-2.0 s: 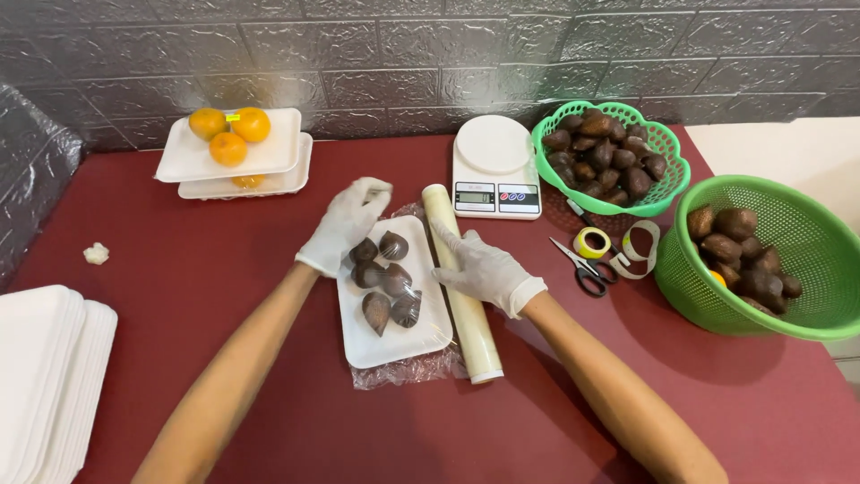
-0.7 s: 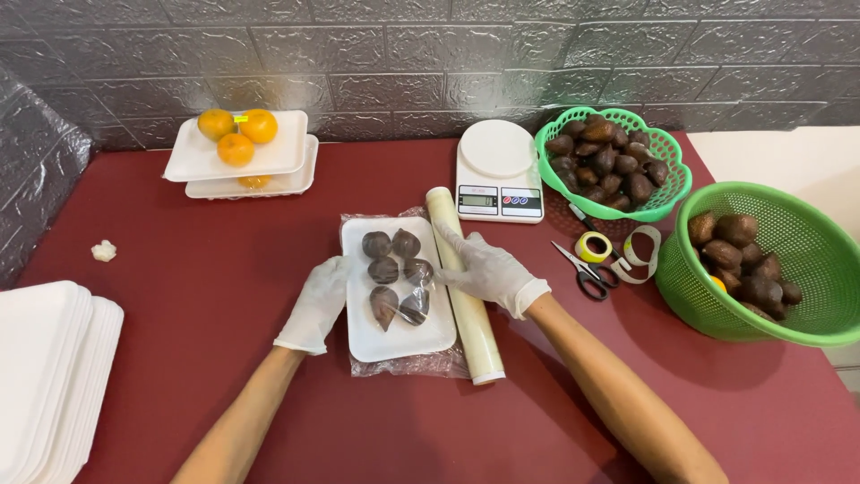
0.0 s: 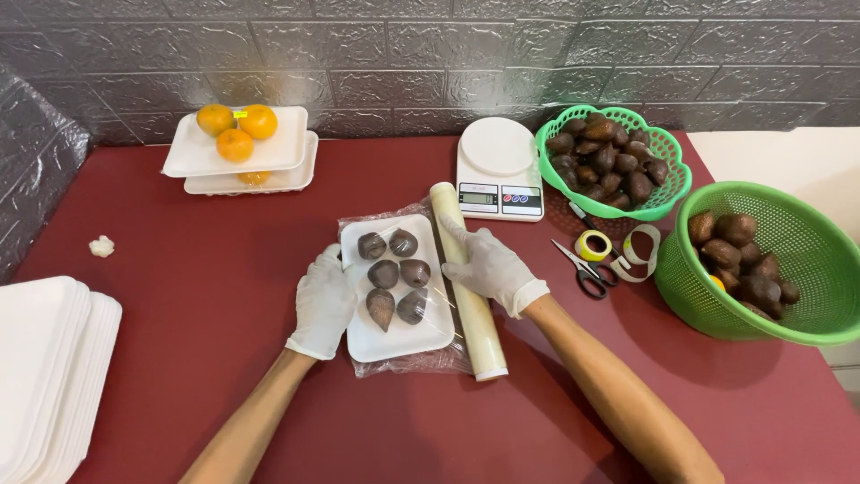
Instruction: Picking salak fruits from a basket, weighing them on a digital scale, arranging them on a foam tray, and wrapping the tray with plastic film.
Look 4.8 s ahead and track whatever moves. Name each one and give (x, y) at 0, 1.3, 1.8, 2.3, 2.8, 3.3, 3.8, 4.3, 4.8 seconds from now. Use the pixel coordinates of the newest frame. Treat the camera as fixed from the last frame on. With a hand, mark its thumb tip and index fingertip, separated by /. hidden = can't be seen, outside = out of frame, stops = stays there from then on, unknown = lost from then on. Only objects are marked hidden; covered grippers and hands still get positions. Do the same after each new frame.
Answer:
white foam tray of salak fruits: (396, 286) (367, 294) stops
roll of plastic film: (468, 278) (452, 284) stops
left hand: (352, 268)/(339, 249) (330, 280)/(321, 275) (323, 272)/(318, 256) (315, 268)/(308, 241) (318, 270)/(305, 232) (324, 273)/(311, 252) (420, 326)/(429, 285) (431, 341)/(428, 300) (430, 333)/(429, 289)
right hand: (442, 274)/(445, 222) (433, 266)/(428, 231) (425, 264)/(410, 231) (413, 249)/(417, 239) (427, 250)/(418, 224) (425, 277)/(420, 242) (431, 309)/(432, 262) (436, 307)/(441, 251) (431, 311)/(437, 264)

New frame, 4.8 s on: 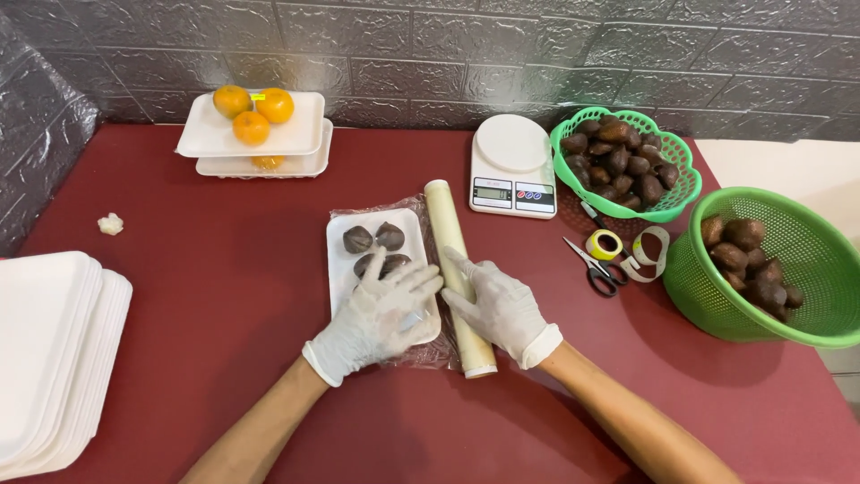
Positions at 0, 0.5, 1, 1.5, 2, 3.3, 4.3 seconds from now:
roll of plastic film: (458, 276) (465, 272) (456, 249) (458, 234) (459, 232) (466, 237) (468, 237)
black-handled scissors: (593, 263) (593, 263) (593, 263) (593, 263) (593, 263) (597, 262) (577, 295)
left hand: (443, 324)/(442, 281) (334, 257)/(323, 216) (334, 281)/(327, 238) (341, 277)/(333, 248) (329, 280)/(329, 244) (429, 208)/(438, 185) (432, 209)/(438, 185)
right hand: (444, 302)/(450, 257) (452, 303)/(461, 249) (461, 273)/(475, 235) (464, 262)/(466, 215) (470, 248)/(461, 230) (604, 291)/(599, 278) (580, 323)/(577, 288)

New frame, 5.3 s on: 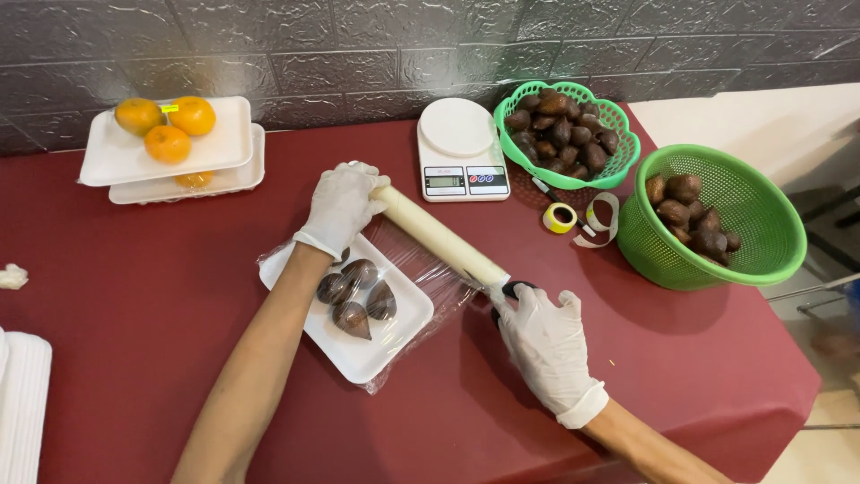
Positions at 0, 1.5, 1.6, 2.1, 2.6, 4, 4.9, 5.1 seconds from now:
roll of plastic film: (429, 230) (408, 222) (406, 220) (394, 217) (386, 212) (408, 214) stops
black-handled scissors: (489, 290) (423, 239) (418, 237) (399, 216) (379, 201) (486, 227) (492, 239) (492, 239)
left hand: (385, 205)/(387, 187) (353, 186)/(379, 174) (350, 185)/(377, 174) (345, 183)/(375, 170) (340, 180)/(373, 165) (349, 173)/(377, 153) (351, 210)/(352, 205) (352, 206)/(350, 200)
right hand: (526, 309)/(498, 277) (451, 247)/(426, 238) (446, 245)/(422, 232) (425, 226)/(404, 213) (405, 200)/(386, 196) (493, 248)/(495, 236) (366, 210)/(362, 199) (352, 206)/(354, 198)

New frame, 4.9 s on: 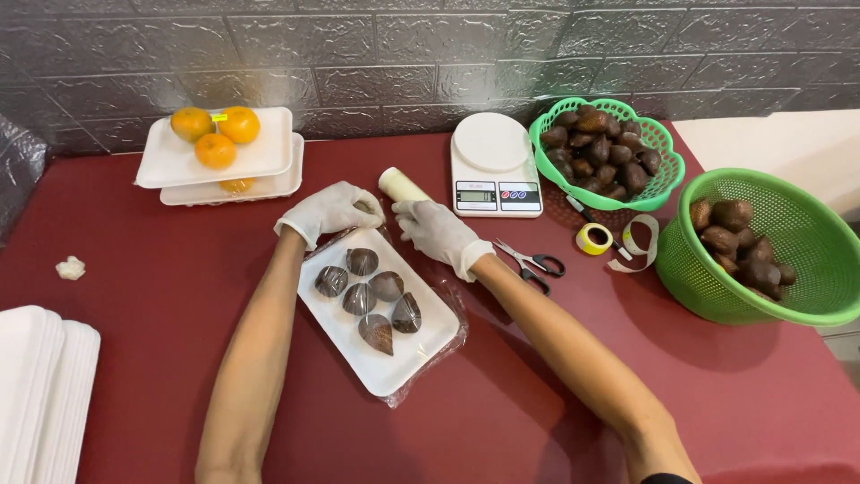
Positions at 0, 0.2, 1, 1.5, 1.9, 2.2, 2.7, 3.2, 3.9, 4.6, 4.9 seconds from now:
left hand: (384, 224)/(385, 219) (385, 220)/(384, 214) (382, 238)/(382, 227) (375, 230)/(380, 224) (375, 230)/(374, 225) (375, 228)/(374, 225) (371, 226)/(372, 221) (368, 230)/(372, 220) (367, 231)/(374, 222) (412, 256)/(415, 251) (413, 261)/(416, 255)
right hand: (399, 224)/(395, 213) (384, 220)/(387, 211) (385, 234)/(380, 231) (386, 224)/(381, 223) (383, 231)/(384, 221) (389, 250)/(388, 228) (392, 254)/(396, 242) (405, 246)/(405, 237) (410, 260)/(406, 249) (420, 258)/(421, 237) (426, 278)/(426, 257)

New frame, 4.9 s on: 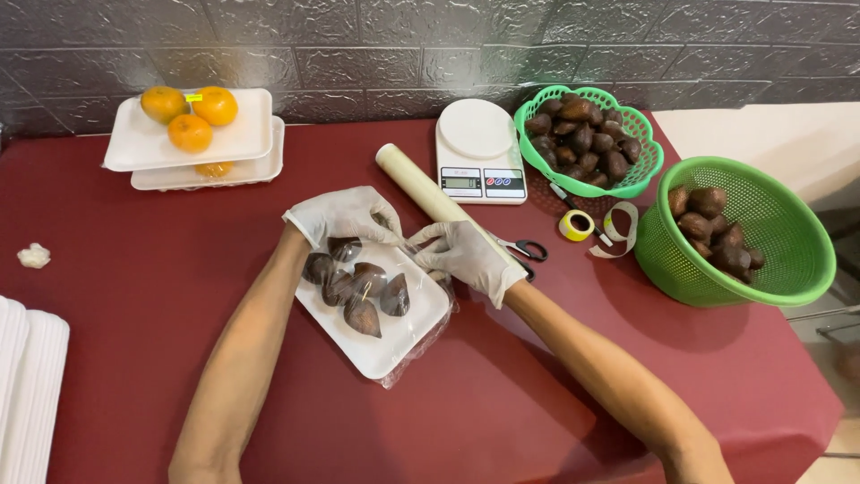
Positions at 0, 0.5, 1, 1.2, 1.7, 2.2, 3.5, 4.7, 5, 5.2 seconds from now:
left hand: (397, 247)/(401, 242) (410, 252)/(407, 251) (418, 261)/(411, 259) (416, 265)/(407, 260) (415, 265)/(406, 261) (418, 269)/(412, 266) (434, 300)/(434, 293) (420, 294)/(419, 287) (424, 286)/(421, 276) (423, 281)/(422, 270)
right hand: (411, 264)/(410, 244) (416, 258)/(414, 240) (422, 282)/(423, 274) (426, 278)/(428, 275) (429, 273)/(427, 275) (431, 288)/(429, 286) (442, 306)/(442, 284) (434, 286)/(430, 276) (433, 282)/(433, 279) (433, 279)/(424, 275)

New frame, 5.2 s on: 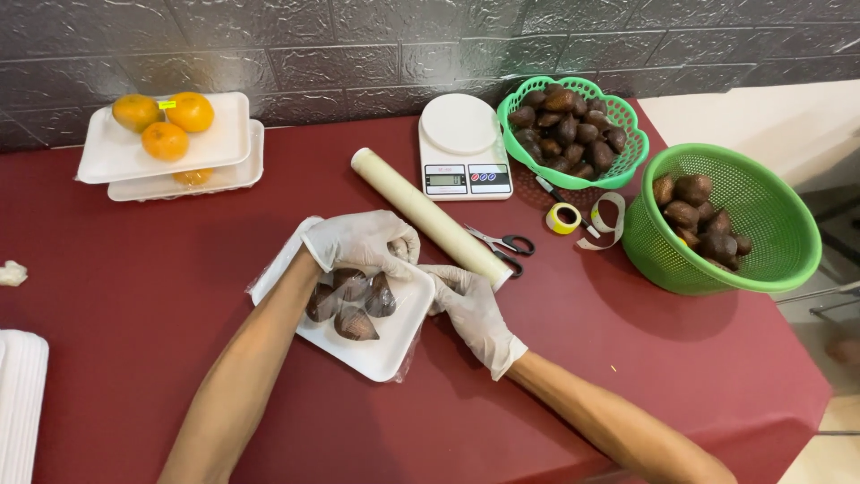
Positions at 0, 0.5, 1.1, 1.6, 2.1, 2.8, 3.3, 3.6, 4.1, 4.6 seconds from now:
white foam tray of salak fruits: (344, 297) (344, 291) (358, 293) (353, 294) (362, 332) (363, 364) (361, 363) (365, 363) (365, 367) (371, 371)
left hand: (408, 281)/(406, 270) (410, 269)/(410, 261) (412, 261)/(412, 255) (407, 254)/(406, 245) (401, 274)/(403, 266) (402, 289)/(402, 286) (372, 286)/(375, 274) (381, 280)/(381, 266) (371, 270)/(370, 255) (405, 277)/(407, 276)
right hand: (417, 279)/(409, 275) (424, 270)/(406, 271) (437, 265)/(444, 284) (434, 264)/(421, 264) (423, 274)/(414, 267) (414, 281)/(410, 288) (411, 277)/(407, 287) (415, 278)/(413, 290) stops

